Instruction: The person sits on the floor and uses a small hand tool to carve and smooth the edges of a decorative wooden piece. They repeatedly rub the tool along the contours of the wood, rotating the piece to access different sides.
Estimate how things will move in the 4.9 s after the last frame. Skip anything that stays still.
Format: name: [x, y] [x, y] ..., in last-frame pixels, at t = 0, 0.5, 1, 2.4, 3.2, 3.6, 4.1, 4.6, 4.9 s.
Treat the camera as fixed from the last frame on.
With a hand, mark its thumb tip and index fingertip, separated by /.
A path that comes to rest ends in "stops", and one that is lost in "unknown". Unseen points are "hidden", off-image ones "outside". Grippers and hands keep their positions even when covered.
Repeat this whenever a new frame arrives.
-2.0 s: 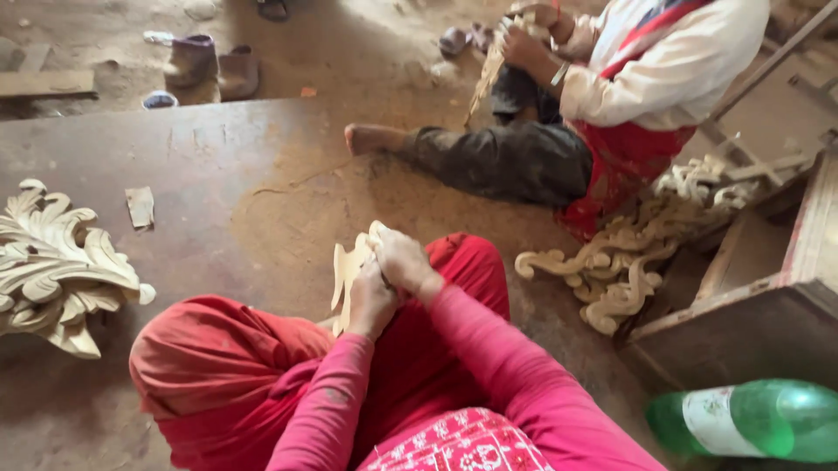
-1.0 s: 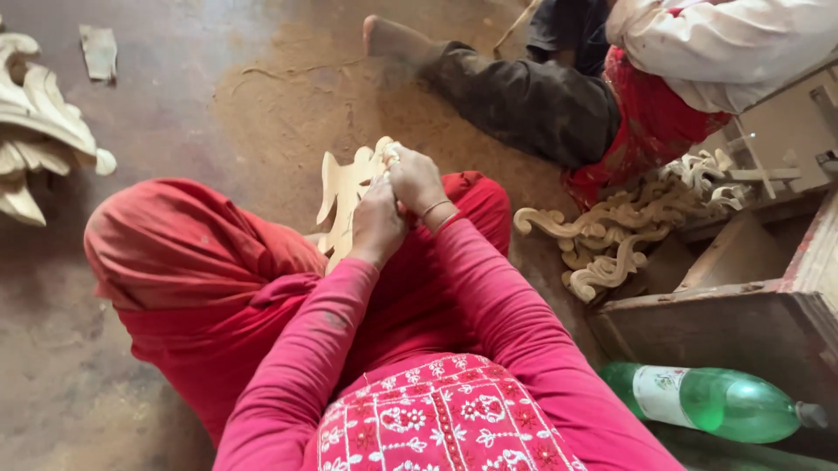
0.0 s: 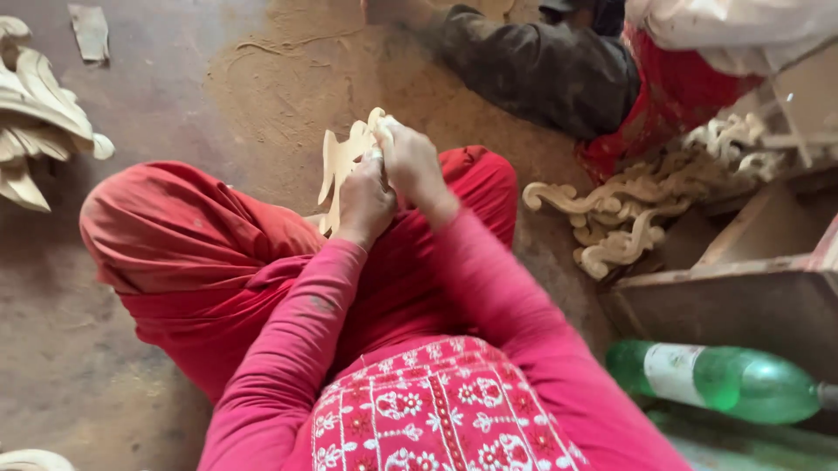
flat carved wooden ornament: [346, 173] [333, 199] [338, 189] [329, 164] [325, 158] stops
folded piece of sandpaper: [382, 135] [394, 153] [395, 163] [368, 147] [356, 159] [356, 150] [355, 151] [358, 144] [353, 157]
left hand: [388, 177]/[382, 148] [347, 181]/[338, 143] [350, 201]/[338, 146] [363, 201]/[348, 151] [360, 195]/[353, 163] [363, 195]/[348, 156] [359, 197]/[347, 160] stops
right hand: [383, 138]/[380, 137] [415, 139]/[386, 132] [393, 140]/[377, 133] [367, 139]/[366, 152] [358, 131]/[362, 147] [354, 130]/[358, 148] stops

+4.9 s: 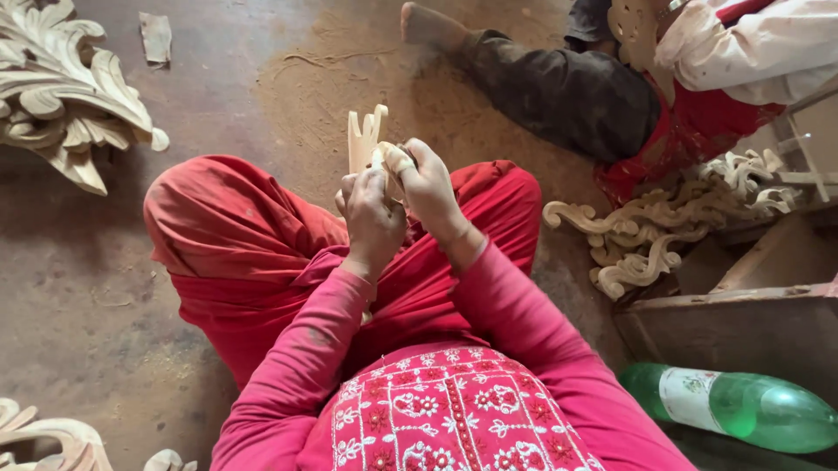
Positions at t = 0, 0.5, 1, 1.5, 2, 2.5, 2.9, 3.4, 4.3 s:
flat carved wooden ornament: [367, 164] [371, 169] [371, 172] [372, 167] [372, 167] [372, 167] [372, 161] [378, 132] [386, 170]
folded piece of sandpaper: [393, 164] [395, 144] [416, 168] [393, 151] [396, 157] [395, 139] [420, 158] [458, 149] [416, 154]
left hand: [395, 204]/[387, 172] [399, 209]/[389, 169] [387, 206]/[377, 169] [395, 203]/[386, 167] [401, 202]/[391, 165] [401, 200]/[386, 156] [392, 201]/[385, 161] [393, 178]/[385, 146] [418, 200]/[417, 176]
right hand: [394, 140]/[397, 154] [393, 141]/[394, 155] [422, 134]/[410, 149] [393, 137]/[392, 157] [399, 135]/[397, 156] [395, 135]/[394, 157] [428, 144]/[423, 158] [472, 102]/[459, 110] [404, 142]/[402, 148]

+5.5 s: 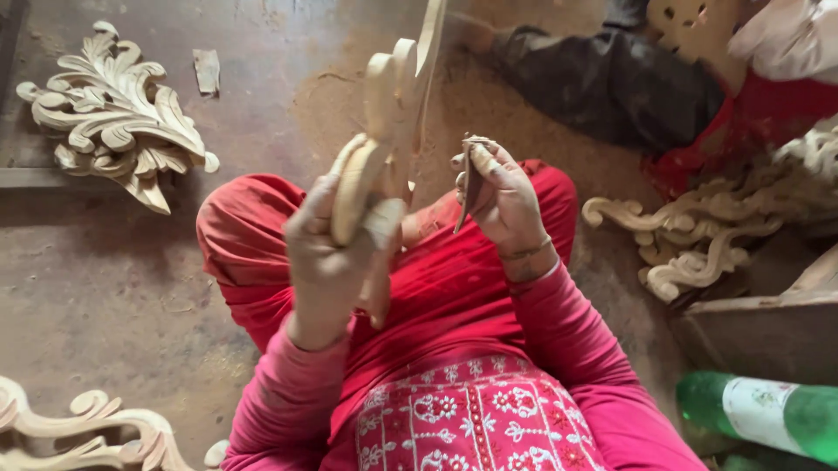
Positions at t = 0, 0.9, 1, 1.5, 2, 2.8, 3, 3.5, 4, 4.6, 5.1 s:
flat carved wooden ornament: [385, 144] [332, 111] [345, 94] [362, 68] [367, 79] [361, 137] [357, 174] [394, 176] [414, 188] [417, 185] [404, 187]
folded piece of sandpaper: [469, 181] [420, 208] [436, 204] [423, 126] [389, 120] [413, 156] [410, 175] [473, 154] [435, 155] [422, 152] [404, 152]
left hand: [390, 205]/[365, 144] [326, 136]/[322, 133] [347, 120]/[341, 111] [385, 115]/[358, 87] [394, 134]/[384, 119] [370, 150]/[332, 102] [365, 166]/[335, 98] [372, 167]/[376, 155] [406, 214]/[401, 190] [413, 200]/[423, 181] [400, 209]/[409, 175]
right hand: [485, 153]/[475, 143] [418, 189]/[422, 187] [437, 170]/[436, 171] [428, 98]/[421, 100] [385, 104]/[390, 107] [402, 162]/[403, 144] [402, 180]/[398, 165] [479, 135]/[475, 137] [424, 155]/[426, 152] [415, 158]/[419, 153] [404, 145]/[408, 149]

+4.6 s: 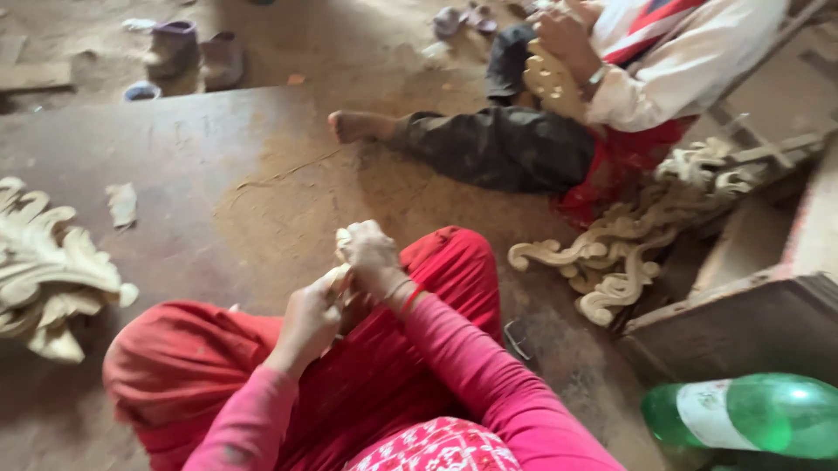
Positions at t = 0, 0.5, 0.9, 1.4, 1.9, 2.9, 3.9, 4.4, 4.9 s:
flat carved wooden ornament: [342, 277] [329, 282] [330, 279] [330, 282] [317, 286] [307, 292] [304, 305] [328, 289] [326, 291]
folded piece of sandpaper: [344, 243] [325, 248] [334, 239] [324, 256] [313, 243] [301, 238] [345, 242] [348, 249] [331, 245]
left hand: [340, 292]/[347, 272] [329, 304]/[331, 270] [339, 309]/[341, 275] [327, 313]/[329, 269] [317, 319]/[314, 276] [307, 320]/[309, 293] [302, 317]/[307, 291] [329, 299]/[323, 271] [331, 304]/[328, 277]
right hand: [338, 250]/[342, 245] [323, 242]/[329, 244] [332, 242]/[335, 242] [322, 248]/[323, 243] [305, 247]/[309, 246] [297, 237]/[303, 238] [340, 208]/[327, 222] [345, 225]/[335, 236] [339, 228]/[341, 235]

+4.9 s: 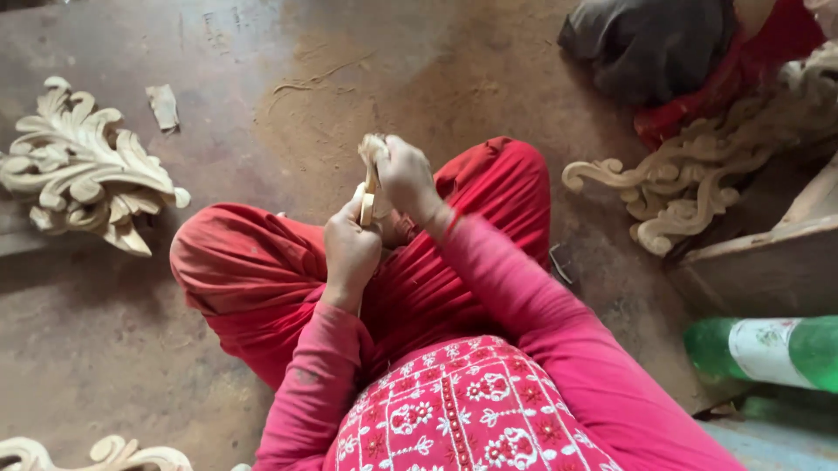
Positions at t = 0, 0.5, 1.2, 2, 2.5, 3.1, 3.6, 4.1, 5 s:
flat carved wooden ornament: [369, 199] [365, 189] [368, 195] [371, 197] [367, 188] [367, 193] [351, 215] [356, 206] [375, 195]
folded piece of sandpaper: [373, 152] [367, 139] [371, 138] [371, 158] [374, 134] [375, 156] [406, 169] [333, 150] [370, 147]
left hand: [374, 212]/[370, 184] [370, 209]/[366, 177] [371, 210]/[367, 180] [375, 198]/[373, 186] [373, 201]/[372, 184] [369, 205]/[372, 184] [355, 217]/[363, 201] [362, 222]/[370, 197] [388, 211]/[396, 199]
right hand: [382, 133]/[383, 142] [366, 140]/[372, 148] [373, 144]/[381, 151] [377, 145]/[387, 157] [373, 140]/[379, 149] [384, 150]/[389, 164] [400, 141]/[393, 143] [323, 161]/[340, 141] [362, 129]/[373, 131]

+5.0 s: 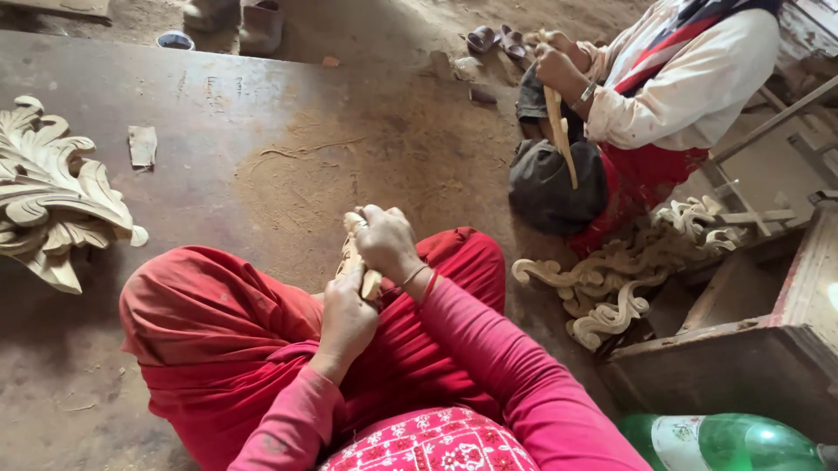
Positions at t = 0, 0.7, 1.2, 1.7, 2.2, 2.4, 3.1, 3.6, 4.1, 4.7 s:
flat carved wooden ornament: [357, 266] [357, 266] [363, 262] [355, 268] [363, 270] [360, 275] [360, 279] [338, 287] [361, 270] [361, 270]
folded piece of sandpaper: [357, 222] [355, 220] [369, 213] [355, 214] [362, 216] [361, 217] [353, 206] [382, 230] [362, 197] [354, 227]
left hand: [368, 281]/[376, 272] [367, 284]/[373, 268] [372, 288]/[372, 263] [364, 286]/[368, 264] [368, 295]/[369, 269] [368, 302]/[368, 275] [356, 304]/[355, 271] [344, 296]/[344, 261] [362, 288]/[366, 257] [370, 297]/[375, 273]
right hand: [354, 206]/[362, 209] [355, 205]/[364, 209] [367, 199]/[369, 208] [359, 200]/[366, 201] [354, 210]/[362, 205] [362, 205]/[375, 208] [353, 193]/[360, 203] [383, 220]/[377, 210] [362, 196]/[363, 201] [344, 221]/[361, 221]

